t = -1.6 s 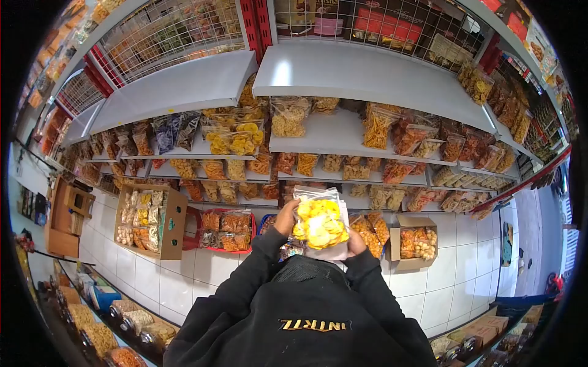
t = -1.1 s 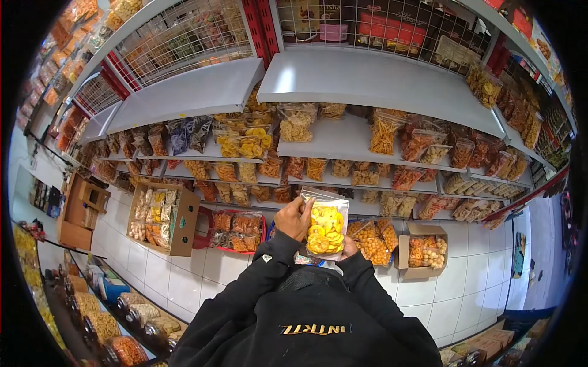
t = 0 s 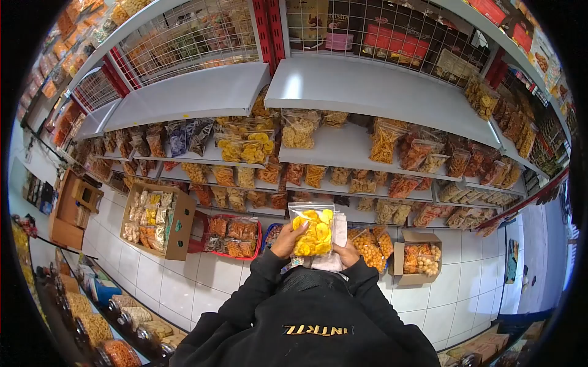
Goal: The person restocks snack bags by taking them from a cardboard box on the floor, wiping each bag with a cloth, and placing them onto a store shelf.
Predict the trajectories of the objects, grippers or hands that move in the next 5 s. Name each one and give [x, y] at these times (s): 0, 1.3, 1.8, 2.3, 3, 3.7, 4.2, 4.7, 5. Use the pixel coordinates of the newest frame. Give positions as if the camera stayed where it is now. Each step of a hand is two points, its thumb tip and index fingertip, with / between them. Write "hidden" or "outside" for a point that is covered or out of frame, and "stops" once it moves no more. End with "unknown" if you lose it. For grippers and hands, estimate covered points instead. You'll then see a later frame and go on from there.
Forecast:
clear bag of yellow banana chips: [311, 230] [255, 206] [260, 211] [291, 228] [389, 292] [455, 258] [500, 183] [502, 117] [490, 114]
folded pale pink cloth: [334, 242] [279, 157] [286, 88] stops
left hand: [304, 223]/[310, 219] [226, 195]/[247, 193] [242, 198]/[253, 199] [286, 217]/[284, 204] [391, 293]/[385, 286] [461, 267]/[458, 250] [507, 191]/[501, 170] [511, 130]/[502, 112] [496, 124]/[489, 110]
right hand: [329, 243]/[326, 232] [279, 151]/[285, 148] [301, 84]/[314, 70] [291, 231]/[308, 219] [400, 309]/[400, 298] [466, 271]/[465, 262] [513, 196]/[510, 187] [516, 134]/[512, 124] [503, 129]/[500, 120]

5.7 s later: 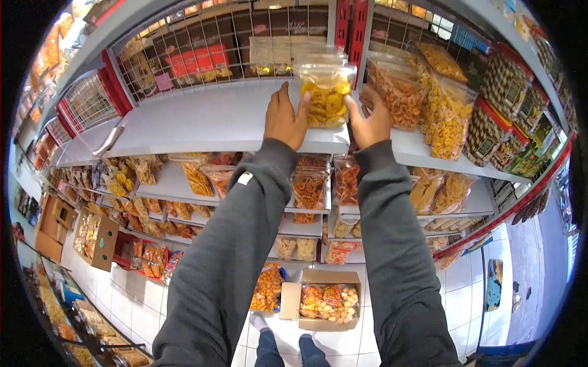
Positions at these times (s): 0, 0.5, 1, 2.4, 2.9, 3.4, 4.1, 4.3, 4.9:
clear bag of yellow banana chips: hidden hidden hidden [94, 222] [94, 222] [94, 222] [92, 224] [89, 223] [76, 233]
clear bag of yellow banana chips: hidden hidden hidden [91, 234] [91, 234] [91, 234] [91, 235] [89, 234] [81, 243]
left hand: [308, 96]/[284, 84] [243, 287]/[240, 278] [171, 340]/[174, 337] [65, 291]/[67, 291] [65, 257]/[68, 257] [74, 240]/[75, 241] [86, 232]/[86, 231] [84, 232]/[84, 233] [73, 236]/[79, 238]
right hand: [347, 99]/[364, 89] [286, 244]/[295, 216] [167, 320]/[166, 306] [70, 282]/[70, 276] [68, 252]/[71, 247] [75, 235]/[79, 234] [92, 225]/[97, 226] [89, 224]/[94, 226] [77, 234]/[79, 234]

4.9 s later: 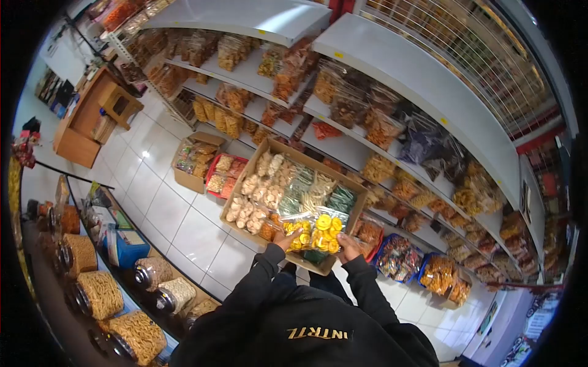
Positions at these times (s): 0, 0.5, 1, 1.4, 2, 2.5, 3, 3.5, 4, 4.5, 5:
clear bag of yellow banana chips: [326, 231] [361, 266] [430, 335] [446, 364] [465, 360] [488, 341] [496, 334] [503, 319] [532, 293] [552, 260] [550, 254]
clear bag of yellow banana chips: [297, 233] [339, 251] [422, 311] [443, 340] [470, 346] [494, 331] [510, 315] [522, 300] [532, 288] [548, 266] [548, 262]
left hand: [300, 230]/[295, 225] [346, 258]/[337, 239] [419, 333]/[425, 314] [433, 359]/[440, 346] [469, 351]/[480, 336] [486, 345]/[500, 321] [492, 344]/[503, 323] [500, 327]/[504, 310] [533, 290]/[532, 278] [547, 267]/[548, 258] [548, 260]/[548, 253]
right hand: [338, 235]/[332, 232] [367, 275]/[368, 268] [430, 341]/[433, 330] outside/[443, 363] [460, 366]/[459, 361] [484, 347]/[482, 344] [494, 339]/[492, 335] [501, 322]/[502, 319] [529, 298]/[530, 293] [550, 264]/[550, 260] [547, 258]/[548, 255]

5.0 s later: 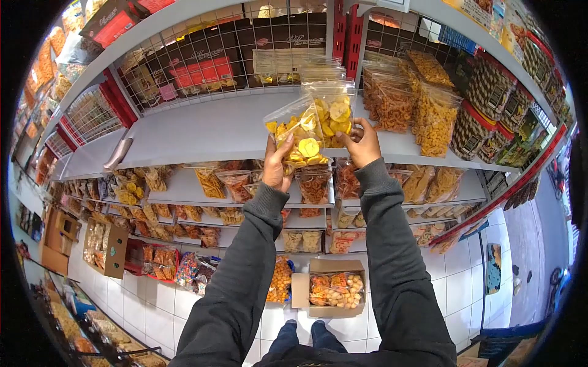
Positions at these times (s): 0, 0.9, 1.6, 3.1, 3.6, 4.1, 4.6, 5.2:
clear bag of yellow banana chips: [298, 136] [327, 70] [327, 70] hidden hidden hidden hidden hidden
left hand: [284, 136]/[281, 124] [326, 64]/[301, 61] [296, 119]/[283, 110] unknown
right hand: [336, 133]/[348, 123] [340, 70]/[344, 65] [363, 109]/[365, 99] [116, 326]/[118, 326] [80, 294]/[82, 295] [72, 277]/[73, 278] [74, 264]/[74, 264] [89, 257]/[94, 254]

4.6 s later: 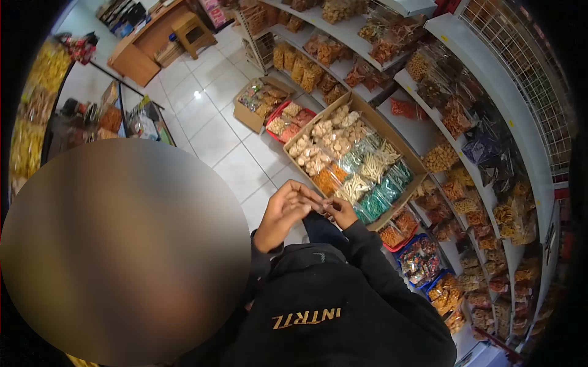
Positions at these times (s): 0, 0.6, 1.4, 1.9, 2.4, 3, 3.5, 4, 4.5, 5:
folded pale pink cloth: [550, 245] [550, 245] [550, 245] [550, 245] [550, 245] [550, 245] [550, 245] [550, 245] [550, 245] [546, 258]
clear bag of round cream crackers: [317, 163] [323, 158] [320, 153] [323, 154] [346, 164] [392, 281] [395, 338] [439, 348] [484, 316] [494, 309]
left hand: [310, 206]/[311, 195] [319, 156]/[311, 144] [320, 134]/[318, 131] [321, 140]/[327, 135] [339, 164]/[343, 149] [385, 295]/[406, 273] [395, 347]/[404, 338] [439, 360]/[447, 352] [482, 327]/[487, 315] [499, 308]/[499, 303]
right hand: [326, 207]/[323, 204] [318, 164]/[330, 164] [319, 158]/[335, 160] [327, 165]/[338, 164] [348, 183]/[354, 179] [382, 305]/[402, 283] [390, 357]/[399, 342] [433, 362]/[437, 354] [525, 303]/[522, 295] [543, 270]/[542, 263]

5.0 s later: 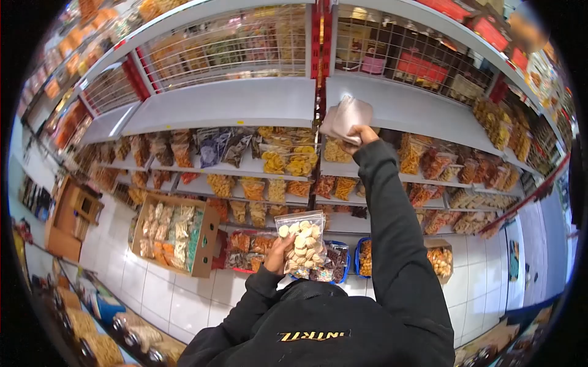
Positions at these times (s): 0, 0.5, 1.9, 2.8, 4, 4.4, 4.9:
folded pale pink cloth: [346, 119] [357, 222] [448, 296] [464, 292] [493, 245] [466, 249] [463, 236]
clear bag of round cream crackers: [302, 242] [351, 255] [422, 292] [444, 296] [475, 267] [449, 266] [434, 232]
left hand: [291, 236]/[299, 232] [334, 237]/[344, 234] [415, 277]/[422, 280] [450, 302]/[454, 294] [472, 261]/[472, 256] [446, 246]/[453, 242] [426, 226]/[429, 224]
right hand: [350, 132]/[348, 129] [364, 241]/[357, 226] [457, 300]/[452, 294] [472, 291]/[462, 288] [495, 258]/[497, 243] [468, 263]/[465, 251] [466, 234]/[459, 231]

